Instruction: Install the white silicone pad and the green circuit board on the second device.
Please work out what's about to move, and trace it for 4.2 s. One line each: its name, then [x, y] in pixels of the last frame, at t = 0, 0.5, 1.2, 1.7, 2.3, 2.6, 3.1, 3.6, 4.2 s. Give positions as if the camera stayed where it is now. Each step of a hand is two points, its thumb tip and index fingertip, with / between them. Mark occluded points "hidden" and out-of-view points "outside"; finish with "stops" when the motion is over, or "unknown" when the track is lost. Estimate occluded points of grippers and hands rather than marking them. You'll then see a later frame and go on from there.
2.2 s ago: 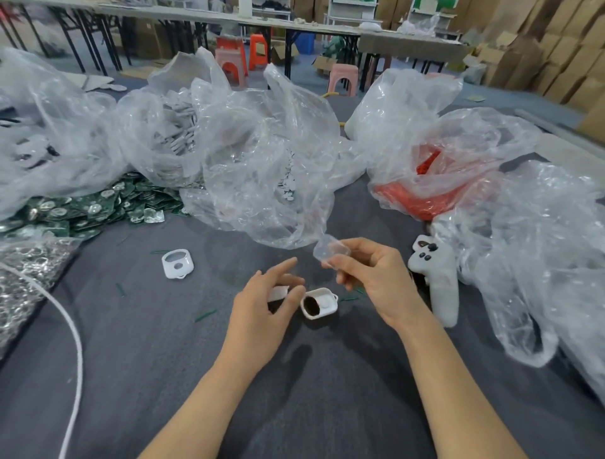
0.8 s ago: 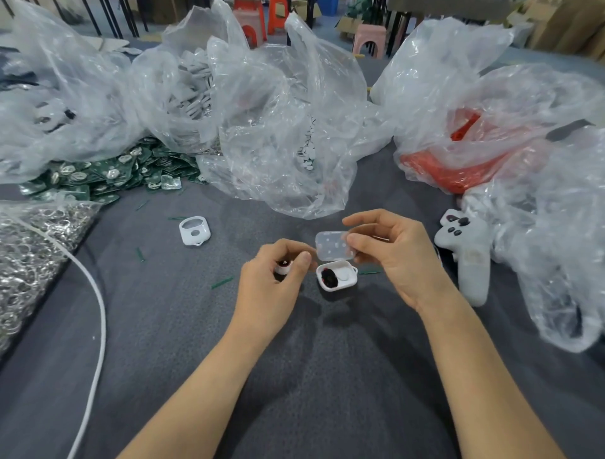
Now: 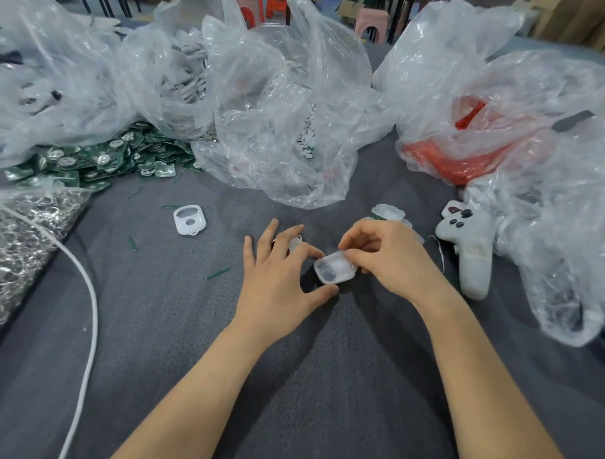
white device front shell with red-rimmed black button: [334, 271] [333, 271] [331, 270] [332, 270] [316, 260] [307, 261] stops
translucent white silicone pad: [335, 267] [333, 268] [333, 270] [334, 271] [318, 258] [307, 261] stops
green circuit board with coin battery: hidden hidden hidden hidden hidden hidden [166, 170] [182, 151] [318, 225]
left hand: [337, 286]/[323, 256] [337, 286]/[322, 258] [336, 285]/[318, 274] [336, 285]/[320, 274] [320, 278]/[310, 272] [307, 252]/[301, 244] [156, 177]/[170, 168] [167, 134]/[173, 136] [301, 223]/[308, 222]
right hand: [345, 254]/[339, 250] [340, 255]/[336, 251] [336, 261]/[336, 259] [342, 265]/[337, 258] [325, 254]/[324, 252] [313, 255]/[313, 253] [312, 252]/[301, 231] [318, 244]/[309, 230] [325, 225]/[322, 218]

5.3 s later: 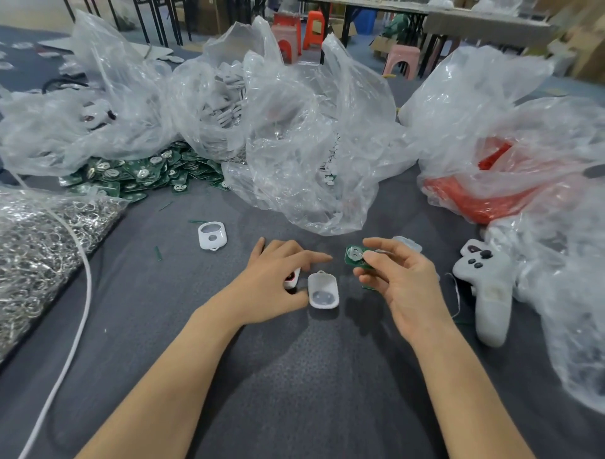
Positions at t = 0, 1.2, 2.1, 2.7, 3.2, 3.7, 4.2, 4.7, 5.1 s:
white device front shell with red-rimmed black button: [323, 291] [338, 292] [337, 291] [337, 283] [338, 267] [338, 268] [333, 280] [316, 278] [311, 275]
green circuit board with coin battery: [358, 256] [342, 287] [338, 290] [337, 282] [338, 264] [338, 266] [334, 279] [318, 277] [313, 275]
left hand: [309, 289]/[331, 257] [338, 306]/[329, 275] [339, 309]/[322, 282] [336, 279]/[335, 269] [335, 264]/[336, 267] [332, 266]/[331, 263] [262, 218]/[267, 205] [204, 139]/[215, 121] [223, 118]/[223, 122]
right hand: [363, 255]/[363, 241] [345, 277]/[343, 271] [341, 282]/[340, 267] [343, 278]/[344, 273] [344, 258]/[346, 253] [341, 266]/[342, 256] [339, 272]/[333, 263] [328, 276]/[313, 262] [323, 264]/[308, 260]

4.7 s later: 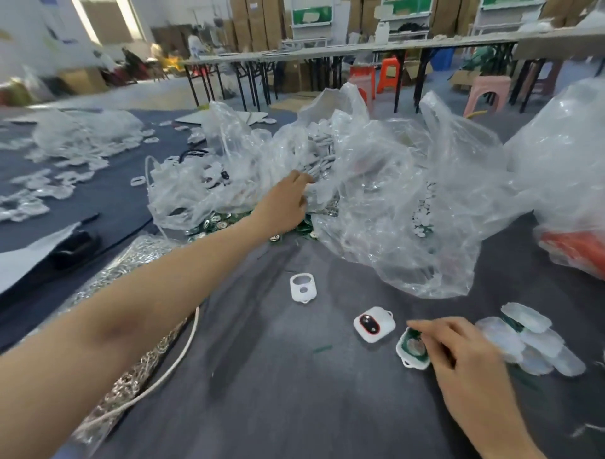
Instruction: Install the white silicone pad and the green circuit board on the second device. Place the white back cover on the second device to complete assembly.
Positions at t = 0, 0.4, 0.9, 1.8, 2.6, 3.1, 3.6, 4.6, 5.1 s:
white device front shell with red-rimmed black button: [415, 348] [409, 345] [404, 348] [413, 365] [410, 355] [409, 355] [415, 361] [415, 359] [413, 357]
green circuit board with coin battery: [415, 345] [411, 343] [404, 346] hidden [411, 351] [403, 353] hidden hidden hidden
white back cover: hidden hidden [321, 177] [430, 333] [435, 336] [427, 356] [419, 358] [417, 355] [414, 353]
left hand: [298, 196]/[308, 179] [313, 174]/[312, 177] [315, 164]/[317, 168] [418, 342]/[420, 333] [418, 375]/[402, 336] [416, 369]/[409, 333] [419, 375]/[414, 336] [409, 350]/[417, 329] [406, 336]/[407, 345]
right hand: [427, 346]/[410, 328] [423, 332]/[404, 324] [415, 349]/[402, 332] [441, 331]/[433, 315] [440, 346]/[438, 321] [423, 370]/[420, 340] [417, 376]/[413, 346] [421, 353]/[416, 339] [415, 350]/[416, 341]

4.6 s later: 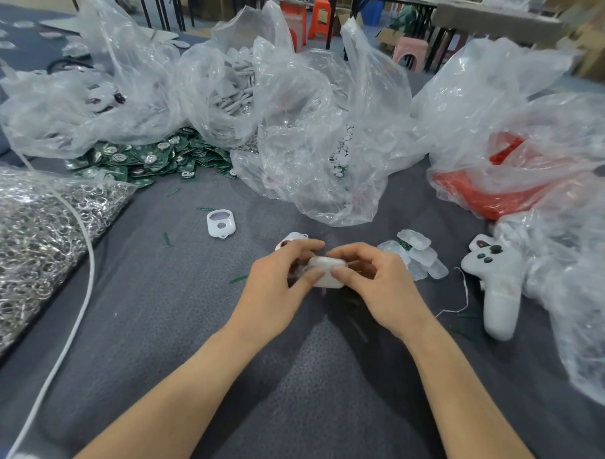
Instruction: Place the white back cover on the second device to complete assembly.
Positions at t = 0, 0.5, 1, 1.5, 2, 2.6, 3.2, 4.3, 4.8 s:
white device front shell with red-rimmed black button: [324, 275] [321, 272] [319, 265] [318, 257] [317, 263] [328, 261] [320, 260] [312, 262] [317, 263]
white back cover: [326, 272] [322, 268] [319, 262] [320, 254] [318, 261] hidden hidden hidden hidden
left hand: [319, 269]/[327, 250] [316, 255]/[317, 263] [319, 250]/[324, 253] [318, 250]/[321, 245] [311, 257]/[316, 246] [317, 249]/[335, 288] [309, 248]/[336, 272] [302, 243]/[306, 255] [310, 257]/[311, 259]
right hand: [330, 270]/[325, 257] [323, 266]/[324, 257] [325, 255]/[323, 245] [329, 247]/[326, 244] [319, 257]/[316, 256] [327, 251]/[327, 260] [336, 239]/[328, 267] [318, 248]/[311, 246] [322, 253]/[315, 250]

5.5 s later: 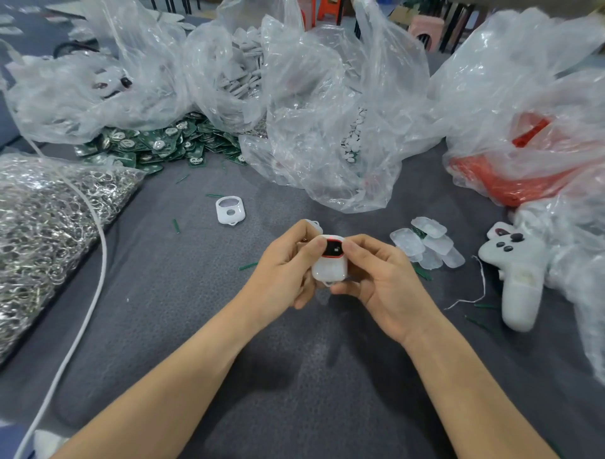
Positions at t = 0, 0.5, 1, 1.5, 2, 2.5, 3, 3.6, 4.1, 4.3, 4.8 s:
left hand: [323, 236]/[316, 256] [325, 238]/[324, 249] [330, 247]/[326, 246] [333, 251]/[330, 246] [341, 267]/[334, 247] [330, 263]/[338, 245] [356, 278]/[340, 246] [352, 276]/[339, 243] [347, 284]/[343, 251] [340, 280]/[335, 248] [335, 271]/[342, 250]
right hand: [344, 243]/[328, 249] [343, 238]/[329, 241] [336, 243]/[329, 239] [335, 246]/[331, 247] [331, 245]/[331, 242] [332, 242]/[334, 235] [332, 246]/[338, 242] [331, 261]/[313, 266] [326, 264]/[320, 272] [320, 256]/[311, 261] [325, 257]/[330, 265]

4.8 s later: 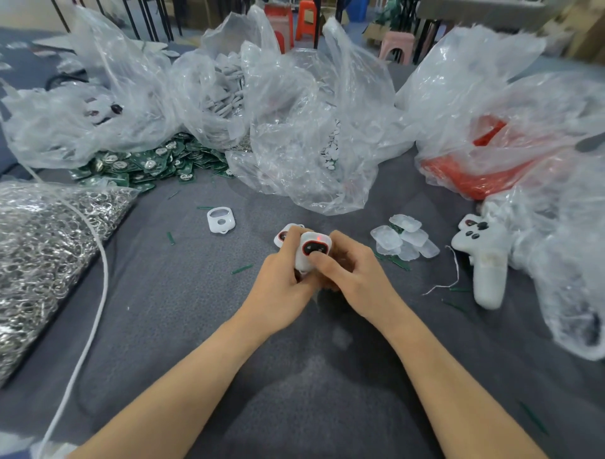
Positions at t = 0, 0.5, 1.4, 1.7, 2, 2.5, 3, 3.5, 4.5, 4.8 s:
white device front shell with red-rimmed black button: [313, 253] [320, 282] hidden hidden hidden [322, 284] [305, 233] [307, 226] [314, 228] [311, 230]
left hand: [320, 267]/[324, 246] [308, 287]/[319, 242] [280, 230]/[277, 223] [289, 219]/[297, 191] [287, 231]/[294, 219] [327, 285]/[343, 244] [291, 218]/[295, 188] [297, 219]/[310, 204] [308, 225]/[316, 213] [310, 226]/[315, 221]
right hand: [309, 254]/[315, 262] [397, 162]/[404, 138] [349, 265]/[363, 268] [358, 244]/[353, 252] [353, 230]/[357, 247] [324, 235]/[320, 219] [330, 210]/[328, 216] [315, 224]/[310, 214] [314, 220]/[314, 212] [311, 223]/[311, 217]

